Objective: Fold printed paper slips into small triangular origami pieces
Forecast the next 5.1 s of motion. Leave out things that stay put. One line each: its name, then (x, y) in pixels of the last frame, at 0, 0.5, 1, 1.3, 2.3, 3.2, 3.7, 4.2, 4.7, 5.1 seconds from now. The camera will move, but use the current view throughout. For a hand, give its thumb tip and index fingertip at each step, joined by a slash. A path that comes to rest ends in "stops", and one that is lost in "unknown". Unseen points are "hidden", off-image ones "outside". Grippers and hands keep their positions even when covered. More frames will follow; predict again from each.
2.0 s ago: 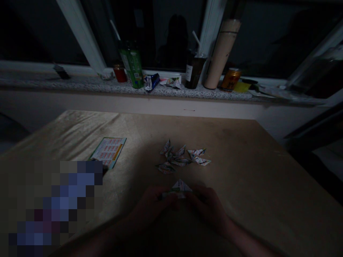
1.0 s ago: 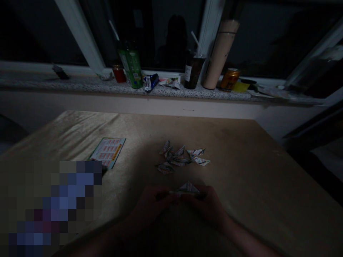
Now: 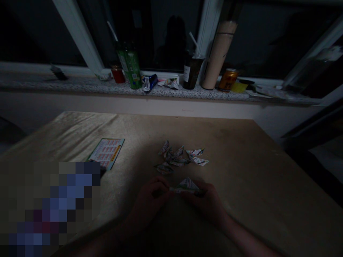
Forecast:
folded printed paper slip: (187, 186) (183, 186) (181, 185) (177, 182) (178, 177) (179, 177) (182, 177) (178, 185) (171, 187) (170, 186)
left hand: (171, 191)/(168, 198) (175, 193)/(176, 194) (176, 194)/(179, 191) (173, 188)/(175, 195) (166, 183)/(174, 185) (168, 184)/(169, 191) (161, 176)/(167, 174) (163, 181)/(173, 189) (174, 197)/(176, 192) (174, 196)/(175, 191)
right hand: (182, 193)/(181, 191) (181, 193)/(181, 192) (183, 192)/(183, 193) (185, 189)/(187, 194) (192, 181)/(189, 188) (188, 186)/(187, 178) (191, 181)/(190, 188) (190, 192)/(187, 185) (190, 201)/(179, 190) (187, 202)/(178, 190)

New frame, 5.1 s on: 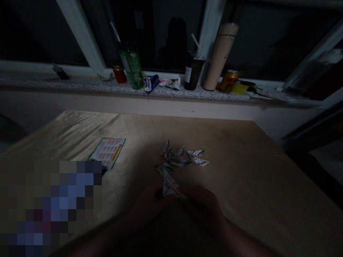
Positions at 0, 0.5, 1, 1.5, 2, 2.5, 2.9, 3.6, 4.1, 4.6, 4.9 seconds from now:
folded printed paper slip: (170, 186) (170, 189) (168, 190) (168, 189) (169, 188) (169, 194) (169, 189) (167, 190) stops
left hand: (174, 196)/(175, 191) (175, 198)/(175, 195) (174, 198)/(173, 199) (175, 196)/(172, 199) (176, 199)/(172, 208) (180, 206)/(175, 207) (176, 201)/(175, 207) (177, 204)/(173, 205) (176, 202)/(172, 206) (176, 202)/(173, 205) (177, 203)/(174, 209)
right hand: (187, 202)/(178, 190) (185, 205)/(178, 196) (183, 205)/(179, 199) (181, 202)/(182, 204) (182, 197)/(185, 208) (181, 201)/(186, 216) (181, 200)/(184, 210) (181, 201)/(184, 212) (180, 204)/(181, 213) (181, 206)/(183, 213) (181, 203)/(180, 211)

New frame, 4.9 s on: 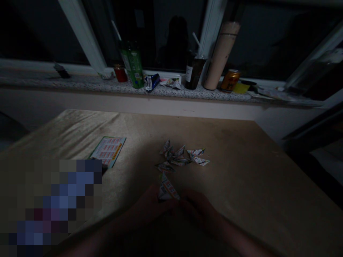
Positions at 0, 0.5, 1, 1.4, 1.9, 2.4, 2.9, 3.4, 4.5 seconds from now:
folded printed paper slip: (167, 190) (173, 194) (181, 188) (180, 185) (180, 184) (179, 182) (172, 187) (171, 189) (172, 192)
left hand: (177, 202)/(174, 207) (178, 211)/(171, 217) (179, 209)/(176, 211) (177, 199)/(172, 212) (176, 197)/(175, 211) (175, 186)/(177, 202) (175, 190)/(173, 205) (175, 191)/(174, 201) (176, 197)/(176, 206)
right hand: (181, 202)/(180, 209) (180, 202)/(176, 193) (183, 193)/(183, 190) (193, 182)/(189, 197) (192, 180)/(185, 196) (188, 183)/(186, 196) (183, 191)/(185, 204) (187, 190)/(183, 201) (180, 201)/(178, 211)

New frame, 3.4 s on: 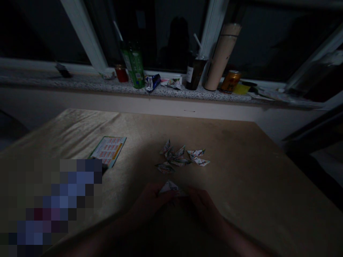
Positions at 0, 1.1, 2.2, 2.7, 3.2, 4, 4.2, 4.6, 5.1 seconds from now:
folded printed paper slip: (171, 189) (172, 192) (178, 189) (181, 187) (178, 184) (180, 185) stops
left hand: (175, 192)/(173, 201) (176, 197)/(175, 206) (173, 193)/(177, 189) (170, 186)/(179, 183) (166, 181)/(174, 174) (171, 186)/(178, 191) (170, 185)/(178, 190) (173, 192)/(176, 178) (174, 192)/(175, 178)
right hand: (187, 191)/(183, 202) (179, 202)/(178, 212) (185, 194)/(189, 213) (190, 184)/(188, 198) (189, 185)/(180, 185) (189, 184)/(181, 176) (188, 185)/(182, 186) (191, 183)/(185, 184) (193, 180)/(194, 185)

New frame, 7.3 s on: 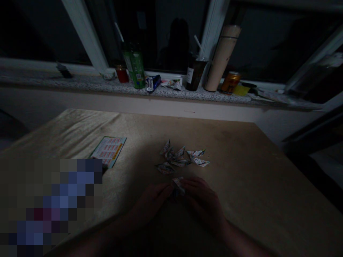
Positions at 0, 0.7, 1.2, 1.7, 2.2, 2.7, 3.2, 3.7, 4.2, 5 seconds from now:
folded printed paper slip: (178, 186) (173, 183) (177, 187) (178, 192) (179, 195) (179, 201) (178, 205) (178, 203) (180, 198) (178, 190)
left hand: (173, 185)/(177, 197) (176, 192)/(180, 189) (177, 195)/(179, 197) (176, 196)/(176, 206) (177, 197)/(176, 205) (177, 192)/(177, 203) (175, 193)/(173, 202) (175, 192)/(174, 201) (177, 197)/(174, 205) (178, 195)/(179, 201)
right hand: (186, 196)/(178, 185) (181, 205)/(172, 188) (184, 193)/(179, 191) (183, 197)/(180, 201) (183, 191)/(185, 201) (182, 190)/(181, 197) (180, 194)/(176, 197) (181, 190)/(181, 197) (184, 186)/(187, 194) (181, 192)/(182, 201)

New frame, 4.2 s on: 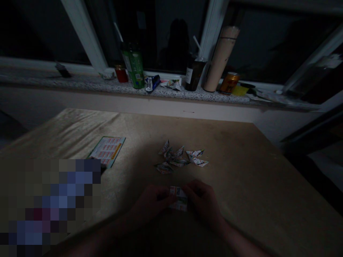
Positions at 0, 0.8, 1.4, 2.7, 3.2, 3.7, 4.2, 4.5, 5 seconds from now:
folded printed paper slip: (178, 198) (177, 189) (175, 190) (177, 187) (175, 190) (176, 187) (178, 191) (178, 194) (177, 189)
left hand: (176, 196)/(173, 205) (177, 195)/(178, 201) (172, 188)/(172, 198) (172, 187)/(175, 195) (169, 183)/(173, 192) (173, 196)/(175, 178) (174, 200)/(176, 189) (173, 197)/(174, 190) (171, 192)/(171, 187)
right hand: (183, 185)/(185, 194) (180, 191)/(180, 201) (178, 194)/(178, 203) (184, 191)/(184, 176) (180, 199)/(177, 194) (185, 193)/(182, 192) (183, 195)/(181, 187) (185, 191)/(182, 193) (184, 191)/(183, 190)

